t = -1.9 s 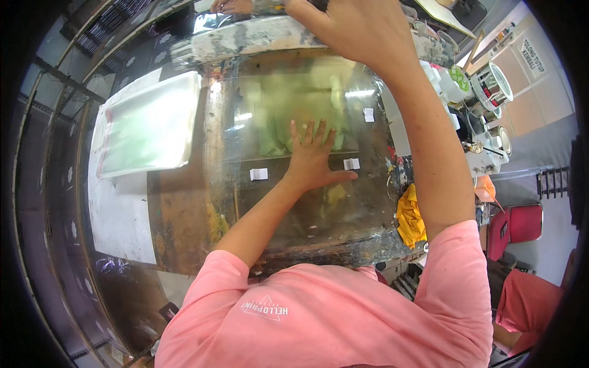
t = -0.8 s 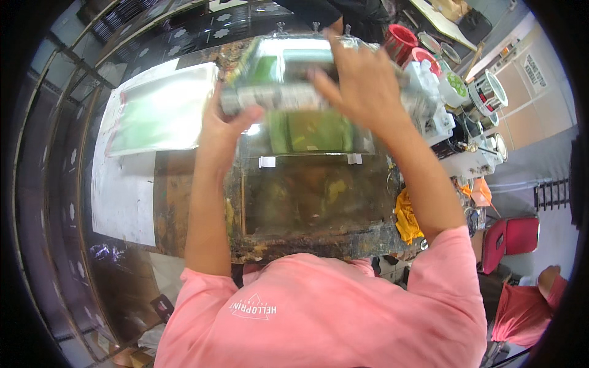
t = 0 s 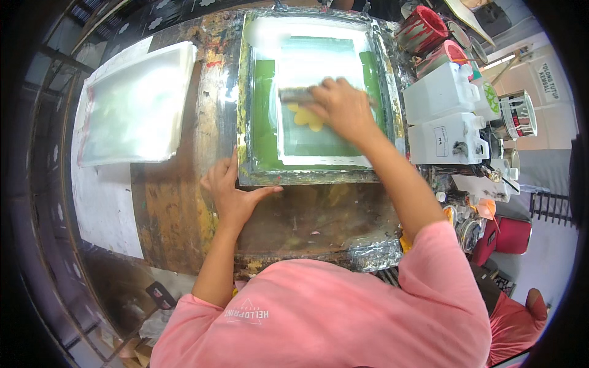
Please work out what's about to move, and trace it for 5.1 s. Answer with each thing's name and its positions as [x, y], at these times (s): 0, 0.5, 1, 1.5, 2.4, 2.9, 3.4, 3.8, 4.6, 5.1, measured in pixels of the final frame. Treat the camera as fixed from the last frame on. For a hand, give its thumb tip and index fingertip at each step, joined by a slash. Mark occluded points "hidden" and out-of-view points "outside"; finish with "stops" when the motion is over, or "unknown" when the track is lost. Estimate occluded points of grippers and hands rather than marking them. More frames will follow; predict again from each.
screen printing frame with green mesh: [318, 99] [318, 99] [323, 94] [309, 26] [336, 19] [334, 20] [321, 21] [321, 18] [337, 4] [317, 3]
wooden squeegee: [315, 95] [313, 58] [326, 148] [373, 22] outside outside outside outside hidden hidden
clear plastic sheet: [318, 150] [318, 150] [318, 150] [318, 150] [181, 59] [161, 66] [161, 66] [161, 66] hidden hidden
clear plastic sheet: hidden hidden hidden hidden hidden hidden [127, 110] [148, 109] [318, 108] [309, 118]
left hand: [278, 191]/[239, 149] [280, 187]/[233, 144] [278, 170]/[235, 134] [246, 148]/[221, 138] [124, 81]/[129, 81] [142, 119]/[128, 119] [154, 119]/[150, 124] [216, 112]/[207, 115] [372, 197]/[360, 137] [373, 192]/[367, 143]
right hand: [306, 107]/[317, 95] [302, 65]/[315, 57] [322, 155]/[337, 139] [347, 16]/[379, 18] outside/[387, 0] outside/[389, 3] outside/[380, 4] outside outside outside

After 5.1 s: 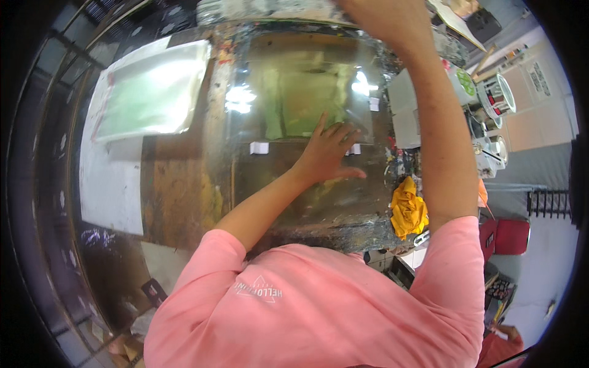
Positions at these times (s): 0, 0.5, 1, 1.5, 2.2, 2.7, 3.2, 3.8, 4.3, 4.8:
screen printing frame with green mesh: [308, 9] [306, 65] [308, 39] [310, 46] [313, 89] [313, 89] [313, 89] [318, 34] [303, 7] [304, 16]
wooden squeegee: hidden [324, 77] [331, 15] [330, 26] [312, 136] [304, 46] [314, 133] [326, 5] outside outside
clear plastic sheet: [304, 103] [299, 132] [298, 103] [304, 108] hidden hidden hidden [309, 98] [310, 72] [171, 52]
left hand: [362, 174]/[355, 129] [266, 118]/[233, 85] [329, 182]/[306, 135] [268, 106]/[231, 84] [275, 170]/[244, 138] [276, 168]/[238, 129] [273, 160]/[238, 127] [242, 134]/[221, 121] [219, 73]/[220, 72] [132, 80]/[122, 84]
right hand: outside [319, 79]/[335, 42] [327, 20]/[346, 6] [325, 23]/outside [306, 148]/[316, 136] [296, 47]/[308, 47] [305, 138]/[320, 125] [316, 8]/[345, 4] outside outside

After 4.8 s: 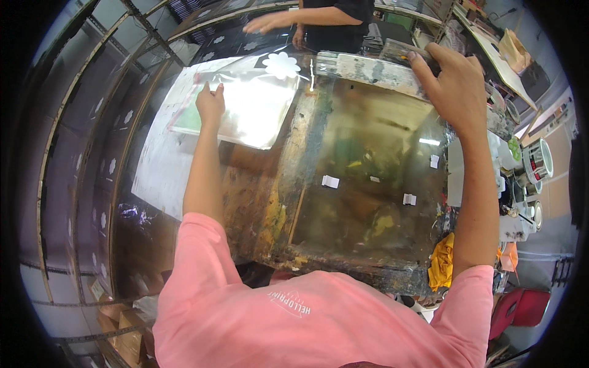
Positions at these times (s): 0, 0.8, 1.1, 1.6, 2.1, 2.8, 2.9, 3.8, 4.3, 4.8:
screen printing frame with green mesh: [391, 74] [395, 72] [399, 75] [399, 76] [391, 75] [387, 136] [387, 136] [387, 136] [390, 98] [397, 76]
wooden squeegee: [410, 55] [413, 54] hidden hidden hidden [377, 188] [378, 172] [383, 173] [410, 90] [411, 52]
clear plastic sheet: [267, 74] [291, 38] [291, 38] hidden hidden hidden hidden hidden hidden hidden
clear plastic sheet: hidden [275, 112] [361, 137] [377, 151] [373, 150] hidden hidden hidden [377, 146] [382, 140]
left hand: [222, 86]/[210, 86] [297, 128]/[293, 125] [391, 206]/[386, 163] [409, 226]/[411, 175] [404, 200]/[396, 163] [339, 202]/[318, 164] [337, 204]/[317, 169] [342, 199]/[317, 159] [340, 144]/[305, 117] [335, 125]/[331, 123]
right hand: [413, 58]/[431, 59] [412, 56]/[431, 54] [414, 57]/[432, 66] [417, 49]/[434, 66] [408, 49]/[427, 52] [370, 197]/[378, 185] [371, 179]/[381, 169] [378, 178]/[393, 170] [409, 92]/[429, 95] [414, 54]/[439, 65]

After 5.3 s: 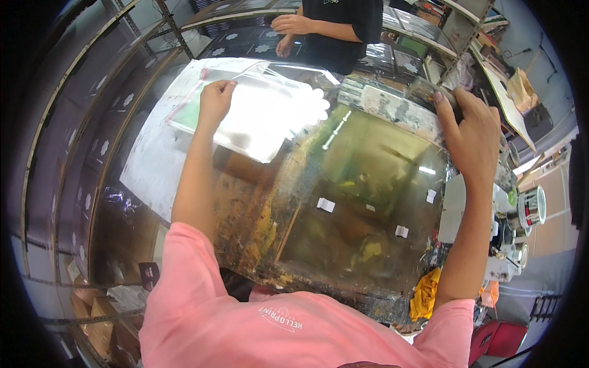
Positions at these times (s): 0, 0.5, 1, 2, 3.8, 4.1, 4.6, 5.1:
screen printing frame with green mesh: [410, 110] [415, 110] [415, 109] [413, 92] [421, 106] [416, 102] [408, 101] [410, 104]
wooden squeegee: [434, 94] [436, 98] [434, 98] [444, 77] hidden hidden hidden hidden
clear plastic sheet: [290, 101] [262, 100] [262, 100] [262, 100] hidden hidden hidden hidden
clear plastic sheet: hidden hidden [234, 117] [235, 115] [374, 170] [379, 163] [379, 170] [379, 175]
left hand: [236, 82]/[233, 85] [231, 114]/[217, 99] [235, 116]/[231, 117] [214, 85]/[216, 89] [375, 140]/[383, 123] [385, 141]/[380, 120] [391, 251]/[392, 207] [392, 249]/[391, 208]
right hand: [438, 96]/[457, 113] [440, 97]/[459, 115] [431, 98]/[451, 112] [445, 80]/[463, 97] [436, 84]/[452, 102] [434, 82]/[450, 100] [435, 82]/[451, 99] [436, 79]/[452, 95]

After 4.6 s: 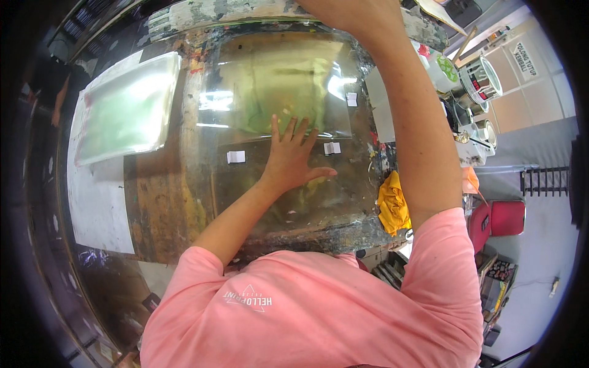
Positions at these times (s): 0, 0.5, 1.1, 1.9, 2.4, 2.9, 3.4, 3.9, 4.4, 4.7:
screen printing frame with green mesh: [271, 11] [276, 14] [272, 18] [271, 14] [285, 80] [287, 90] [287, 90] [287, 90] [286, 38] [283, 19]
wooden squeegee: hidden hidden hidden hidden [290, 114] [288, 120] [277, 42] [295, 137] [287, 11] outside
left hand: [333, 174]/[314, 128] [333, 171]/[314, 129] [334, 172]/[317, 133] [334, 173]/[320, 132] [250, 149]/[219, 119] [255, 178]/[221, 148] [256, 178]/[214, 140] [253, 168]/[213, 137] [218, 115]/[185, 100] [222, 147]/[208, 141]
right hand: outside outside outside outside [286, 121]/[299, 107] [284, 132]/[290, 117] [269, 49]/[280, 46] [283, 139]/[296, 122] [276, 17]/[307, 10] outside

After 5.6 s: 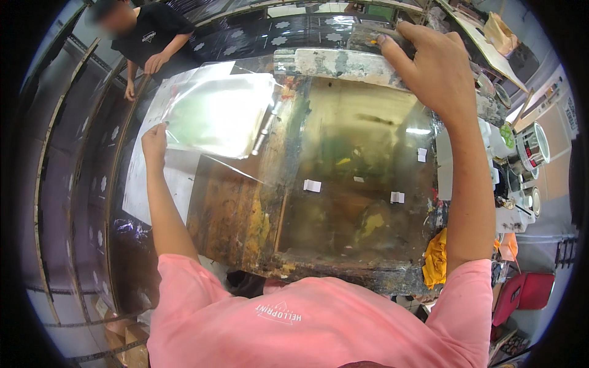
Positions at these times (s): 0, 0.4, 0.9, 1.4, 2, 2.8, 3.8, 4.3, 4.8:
screen printing frame with green mesh: [368, 66] [366, 65] [364, 71] [378, 72] [378, 72] [372, 111] [368, 135] [368, 135] [379, 115]
wooden squeegee: [387, 40] [384, 41] [382, 46] [378, 42] [378, 75] [377, 117] [360, 99] [364, 133] [377, 127]
clear plastic sheet: [225, 124] [147, 109] [147, 109] [147, 109] [147, 109] [147, 109] [147, 109] [147, 109] hidden
clear plastic sheet: hidden hidden [211, 119] [253, 119] [358, 145] [361, 173] stops
left hand: [164, 124]/[168, 126] [162, 120]/[146, 121] [225, 142]/[221, 129] [297, 136]/[292, 133] [404, 218]/[397, 167] [326, 147]/[304, 120] [322, 206]/[295, 167] [323, 203]/[293, 163] [318, 146]/[287, 119]
right hand: [384, 44]/[400, 32] [386, 45]/[404, 37] [382, 51]/[400, 42] [377, 46]/[401, 47] [379, 42]/[403, 52] [371, 116]/[390, 84] [355, 103]/[365, 99] [356, 140]/[367, 132] [371, 129]/[388, 122]

